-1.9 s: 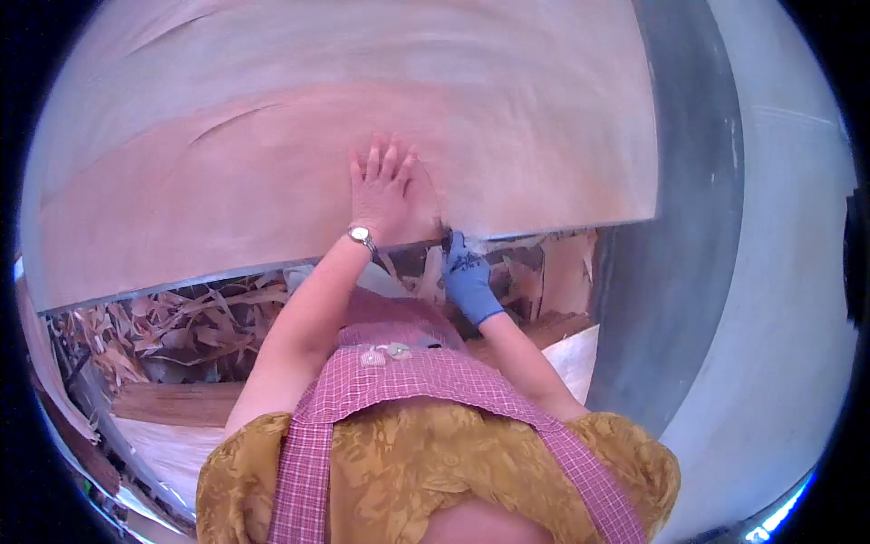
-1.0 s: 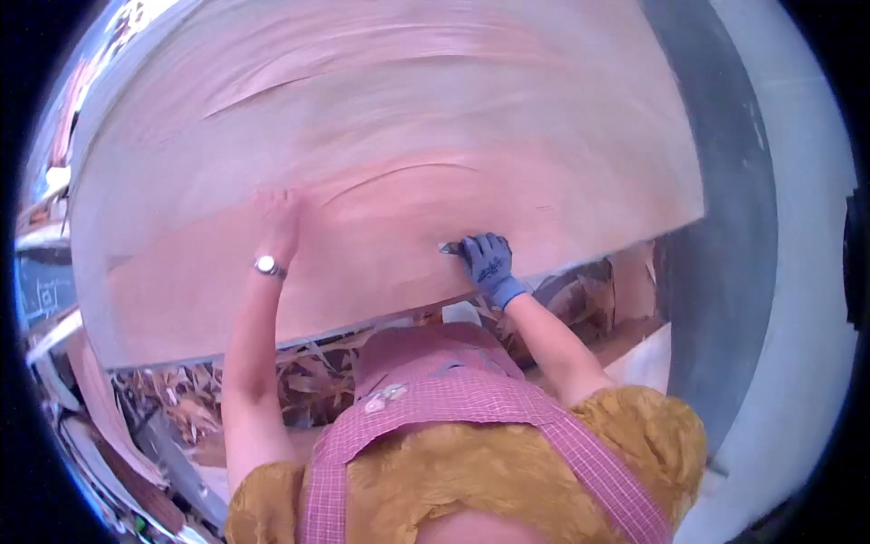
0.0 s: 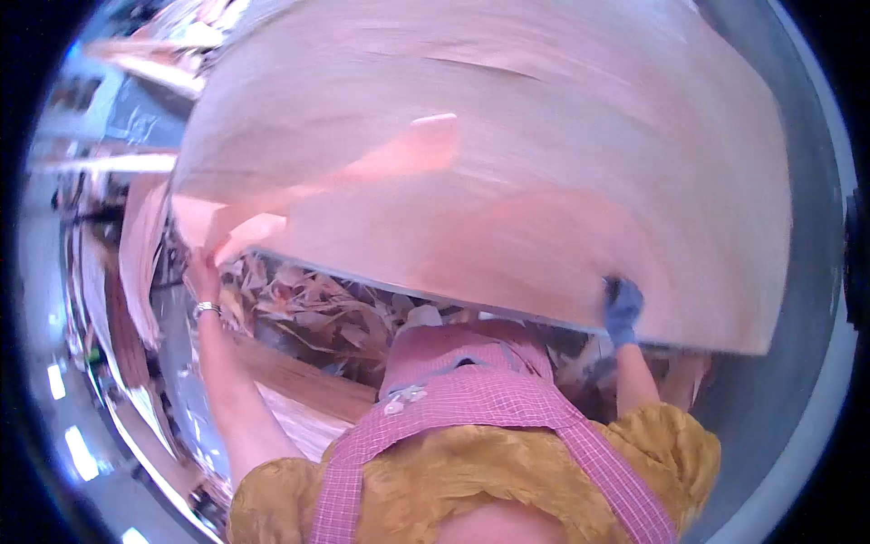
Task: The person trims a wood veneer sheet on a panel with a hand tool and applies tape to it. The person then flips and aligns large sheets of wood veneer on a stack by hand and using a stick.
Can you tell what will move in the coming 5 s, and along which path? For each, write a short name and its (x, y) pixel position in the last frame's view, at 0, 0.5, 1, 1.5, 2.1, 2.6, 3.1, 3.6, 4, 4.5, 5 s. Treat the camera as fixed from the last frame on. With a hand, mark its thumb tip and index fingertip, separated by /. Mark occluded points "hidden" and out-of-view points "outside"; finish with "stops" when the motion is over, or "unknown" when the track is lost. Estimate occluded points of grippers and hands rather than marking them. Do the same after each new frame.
small trimming knife: (612, 284) (518, 221) (216, 124) (97, 112) (163, 147) (86, 164) (96, 226) (187, 295) (420, 309) (454, 289) (523, 231)
long pink veneer offcut: (296, 194) (163, 296) (144, 270) (131, 241) hidden hidden hidden hidden hidden hidden hidden
white tape strip: hidden hidden hidden (89, 100) (118, 118) (128, 179) (102, 250) (180, 315) (356, 315) (408, 304) (488, 292)
left hand: (209, 253)/(206, 252) (161, 323)/(162, 324) (134, 270)/(134, 271) (123, 163)/(124, 156) (123, 165)/(128, 166) (154, 189)/(163, 186) (78, 201)/(87, 196) (182, 268)/(189, 268) (396, 253)/(395, 245) (412, 288)/(428, 269) (440, 275)/(454, 249)
right hand: (611, 288)/(615, 281) (508, 218)/(520, 214) (211, 124)/(213, 125) (95, 120)/(98, 118) (158, 146)/(165, 138) (85, 167)/(90, 162) (96, 228)/(94, 219) (177, 290)/(190, 281) (399, 306)/(405, 304) (438, 294)/(444, 294) (509, 241)/(509, 241)

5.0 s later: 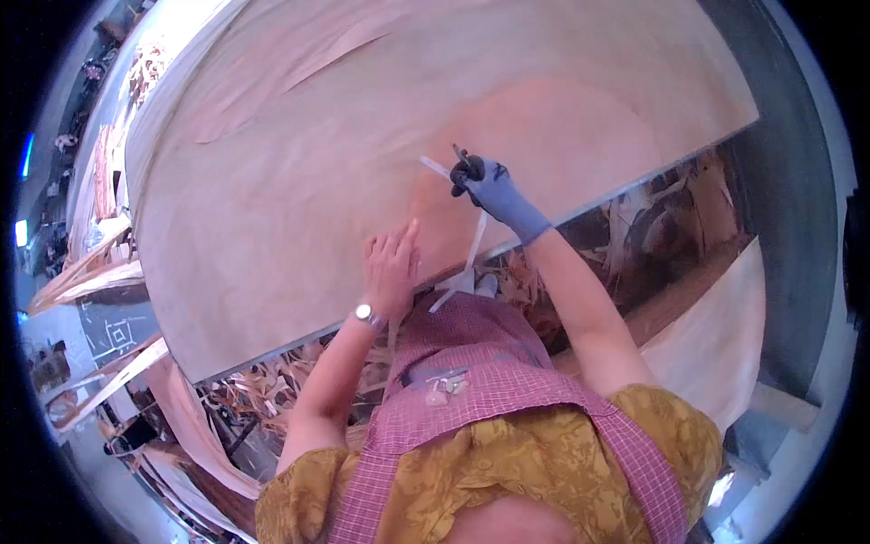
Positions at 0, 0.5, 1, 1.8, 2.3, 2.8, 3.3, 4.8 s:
small trimming knife: (464, 159) (509, 94) (545, 128) (653, 135) (705, 182) (667, 154) (691, 97) outside
white tape strip: (477, 238) (518, 172) (533, 182) (684, 191) (736, 199) (666, 160) (704, 147) outside
left hand: (423, 256)/(417, 224) (452, 171)/(448, 143) (508, 125)/(516, 95) (631, 137)/(638, 120) (661, 184)/(662, 153) (668, 189)/(671, 152) (672, 106)/(662, 102) (530, 3)/outside
right hand: (458, 178)/(459, 179) (497, 107)/(505, 106) (537, 133)/(536, 140) (654, 143)/(654, 140) (707, 185)/(702, 180) (669, 165)/(672, 156) (692, 107)/(683, 108) outside

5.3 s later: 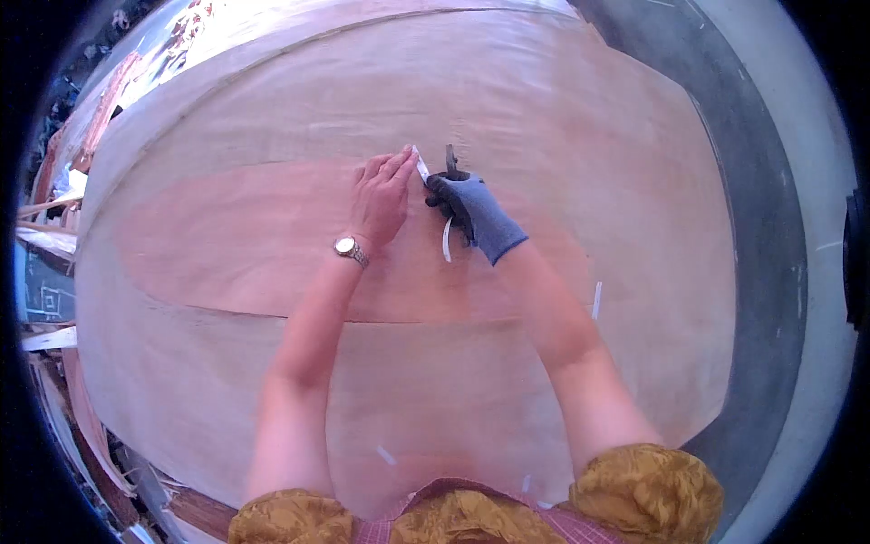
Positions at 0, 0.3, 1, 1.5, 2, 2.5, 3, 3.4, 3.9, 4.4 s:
small trimming knife: (451, 162) (462, 161) (509, 184) (508, 269) (527, 259) (551, 301) (620, 287) (633, 270) (179, 167) (200, 210)
white tape strip: (443, 224) (440, 183) (495, 208) (492, 296) (522, 316) (518, 313) (596, 298) (609, 280) (172, 190) (165, 213)
left hand: (398, 182)/(410, 153) (413, 184)/(418, 163) (445, 198)/(444, 172) (408, 329)/(370, 288) (491, 300)/(496, 268) (501, 328)/(506, 296) (580, 306)/(599, 279) (568, 307)/(579, 292) (210, 227)/(201, 208) (202, 237)/(185, 213)
right hand: (430, 175)/(426, 181) (451, 182)/(453, 190) (494, 205)/(499, 212) (497, 292)/(491, 292) (506, 273)/(508, 280) (539, 313)/(541, 314) (599, 293)/(593, 295) (614, 280)/(614, 284) (172, 192)/(185, 181) (199, 233)/(210, 217)

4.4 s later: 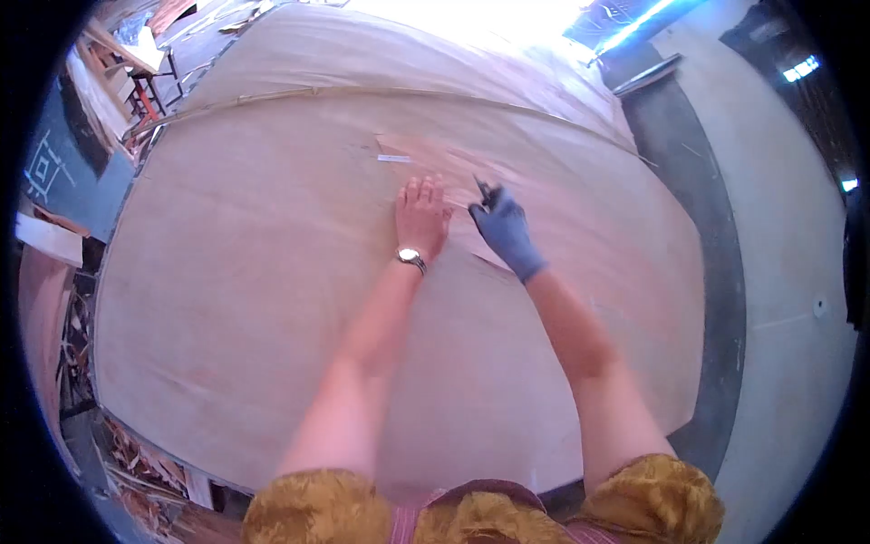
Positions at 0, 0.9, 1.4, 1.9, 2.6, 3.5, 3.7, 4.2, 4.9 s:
small trimming knife: (483, 189) (193, 453) (173, 408) (115, 306) (112, 165) (104, 239) (91, 252) (128, 278) hidden
large patched veneer sheet: (435, 156) (435, 156) (435, 156) (435, 156) (393, 208) (394, 282) (395, 300) (408, 317) (351, 398)
long bamboo stick: (408, 91) (408, 91) (408, 91) (223, 50) (310, 71) (118, 226) (100, 241) hidden hidden
left hand: (445, 207)/(439, 177) (153, 350)/(132, 322) (79, 216)/(84, 182) (110, 152)/(116, 153) (280, 14)/(293, 0) (165, 332)/(176, 333) (131, 364)/(145, 365) (66, 318)/(92, 328) unknown
right hand: (472, 206)/(487, 199) (181, 453)/(181, 449) (162, 405)/(176, 417) (112, 294)/(125, 295) (117, 153)/(125, 159) (103, 221)/(110, 228) (88, 234)/(97, 251) (127, 261)/(140, 276) unknown

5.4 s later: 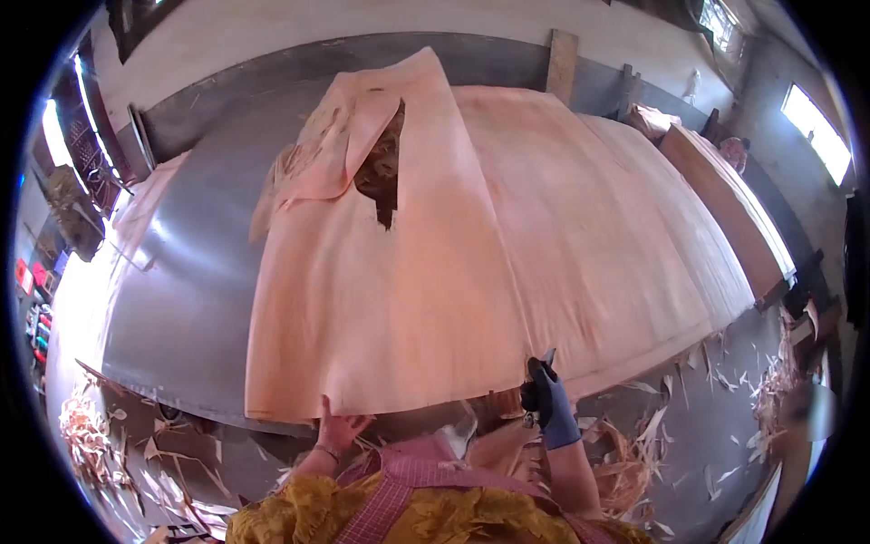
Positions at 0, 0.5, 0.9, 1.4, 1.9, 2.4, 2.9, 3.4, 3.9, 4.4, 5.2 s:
small trimming knife: (549, 360) (694, 312) (725, 297) (716, 307) (702, 325) (693, 322) (695, 327) (694, 323) (692, 321) (691, 315) hidden
large patched veneer sheet: (394, 252) (555, 223) (595, 223) (597, 240) (592, 250) (591, 249) (594, 259) (596, 257) (595, 262) (590, 256) (588, 291)
left hand: (325, 396)/(352, 396) (484, 342)/(489, 342) (586, 334)/(585, 331) (594, 342)/(591, 340) (591, 366)/(588, 363) (580, 351)/(578, 349) (570, 371)/(569, 367) (568, 369)/(570, 368) (569, 366)/(573, 365) (571, 357)/(564, 359) (555, 385)/(555, 387)
right hand: (536, 361)/(534, 370) (688, 313)/(682, 317) (721, 298)/(717, 302) (713, 307)/(710, 309) (698, 322)/(697, 322) (690, 320)/(689, 318) (692, 327)/(692, 321) (691, 323)/(692, 316) (689, 322)/(690, 315) (690, 317)/(690, 311) (685, 333)/(685, 326)

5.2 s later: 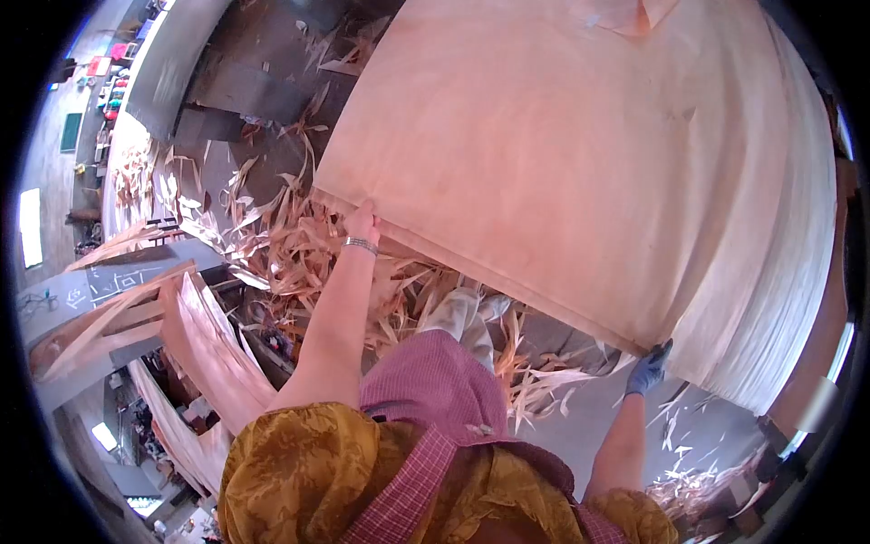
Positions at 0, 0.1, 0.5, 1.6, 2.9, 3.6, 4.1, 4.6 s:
large patched veneer sheet: (578, 122) (575, 124) (568, 130) (604, 185) (695, 145) (661, 105) (671, 111) (670, 119)
long bamboo stick: hidden hidden hidden hidden (769, 293) (759, 162) (754, 170) (749, 180)
left hand: (369, 198)/(368, 201) (370, 202)/(369, 205) (371, 211)/(369, 213) (351, 200)/(359, 209) (582, 237)/(590, 211) (649, 39)/(637, 25) (676, 31)/(672, 38) (681, 52)/(680, 59)
right hand: (658, 347)/(671, 339) (657, 349)/(670, 342) (655, 353)/(667, 346) (653, 358)/(668, 352) (719, 402)/(711, 414) (713, 270)/(709, 282) stops

